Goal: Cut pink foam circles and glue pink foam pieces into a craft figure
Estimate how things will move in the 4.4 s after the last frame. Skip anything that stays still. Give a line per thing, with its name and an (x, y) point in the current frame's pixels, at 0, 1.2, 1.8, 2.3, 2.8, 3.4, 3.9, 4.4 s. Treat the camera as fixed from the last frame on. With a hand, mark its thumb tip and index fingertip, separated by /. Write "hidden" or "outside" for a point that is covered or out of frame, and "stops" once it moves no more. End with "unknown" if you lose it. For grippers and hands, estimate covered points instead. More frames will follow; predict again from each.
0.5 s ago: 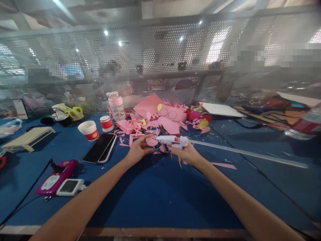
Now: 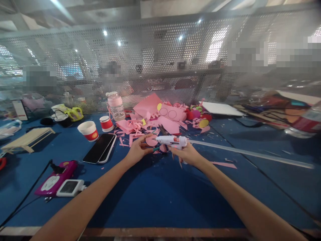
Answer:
white hot glue gun: (177, 142) (178, 142) (177, 141) (185, 132) (189, 140) stops
pink foam circle: (151, 141) (152, 140) (151, 140) (146, 136) (133, 132) (121, 128) (121, 130) (131, 129)
left hand: (155, 150)/(153, 135) (155, 148)/(154, 135) (154, 148)/(153, 134) (150, 142)/(147, 131) (138, 133)/(134, 129) (123, 128)/(120, 124) (124, 128)/(123, 123) (136, 131)/(138, 126)
right hand: (168, 148)/(167, 146) (168, 149)/(167, 146) (168, 148)/(166, 145) (185, 137)/(189, 132) (183, 132)/(188, 129) (133, 128)/(135, 130) (138, 125)/(140, 126) (156, 130)/(160, 127)

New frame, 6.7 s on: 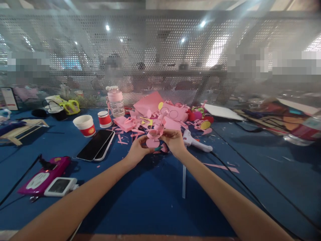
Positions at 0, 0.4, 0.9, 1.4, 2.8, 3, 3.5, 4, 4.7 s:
pink foam circle: (152, 143) (153, 143) (153, 143) (153, 143) (155, 141) (155, 141) (157, 140) (154, 149) (151, 158)
pink foam craft figure: (157, 129) (158, 129) (158, 128) (159, 127) (160, 126) (160, 126) (161, 125) (152, 130) (144, 138)
left hand: (158, 149)/(155, 137) (158, 149)/(155, 137) (158, 150)/(155, 137) (158, 150)/(154, 137) (153, 147)/(153, 137) (153, 145)/(152, 137) (150, 145)/(153, 138) (137, 128)/(143, 126) (139, 126)/(140, 126)
right hand: (155, 135)/(157, 133) (155, 135)/(156, 134) (154, 136)/(155, 135) (155, 135)/(156, 133) (157, 134)/(158, 133) (157, 134)/(158, 133) (158, 133)/(159, 133) (152, 140)/(155, 131) (146, 146)/(149, 136)

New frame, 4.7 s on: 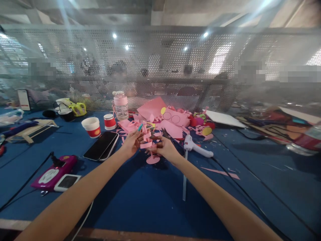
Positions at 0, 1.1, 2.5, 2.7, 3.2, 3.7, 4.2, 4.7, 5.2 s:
left hand: (143, 129)/(144, 129) (144, 132)/(142, 127) (149, 138)/(147, 133) (150, 138)/(147, 130) (150, 137)/(147, 128) (141, 128)/(146, 129) (145, 132)/(145, 131) (144, 131)/(146, 131) (150, 138)/(147, 133)
right hand: (148, 148)/(152, 139) (147, 152)/(151, 143) (148, 150)/(153, 141) (150, 149)/(154, 141) (149, 149)/(153, 142) (148, 150)/(153, 141) (146, 155)/(150, 144) (146, 153)/(151, 144) (149, 148)/(154, 140)

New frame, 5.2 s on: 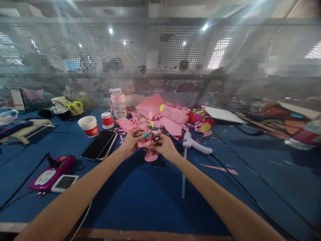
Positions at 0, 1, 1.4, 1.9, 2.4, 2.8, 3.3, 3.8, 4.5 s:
left hand: (148, 136)/(145, 131) (149, 142)/(152, 132) (151, 143)/(152, 135) (151, 144)/(151, 135) (151, 147)/(152, 134) (151, 142)/(151, 133) stops

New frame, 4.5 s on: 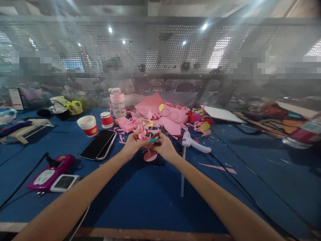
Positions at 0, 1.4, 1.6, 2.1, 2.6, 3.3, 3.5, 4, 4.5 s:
left hand: (152, 141)/(149, 133) (140, 130)/(149, 130) (143, 132)/(141, 124) (144, 132)/(141, 125) (141, 129)/(140, 125) (139, 127)/(137, 125) (139, 127)/(139, 127) (138, 126)/(142, 126) (146, 133)/(145, 129)

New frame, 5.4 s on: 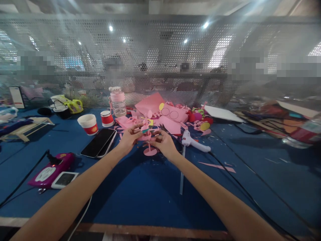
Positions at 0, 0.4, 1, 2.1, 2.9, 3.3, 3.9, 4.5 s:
pink foam craft figure: (146, 134) (151, 130) (148, 131) (146, 131) (150, 130) stops
left hand: (145, 132)/(144, 124) (146, 134)/(146, 125) (152, 139)/(148, 133) (149, 138)/(144, 131) (152, 143)/(146, 130) (153, 144)/(149, 132) (154, 144)/(150, 133) (155, 144)/(149, 138)

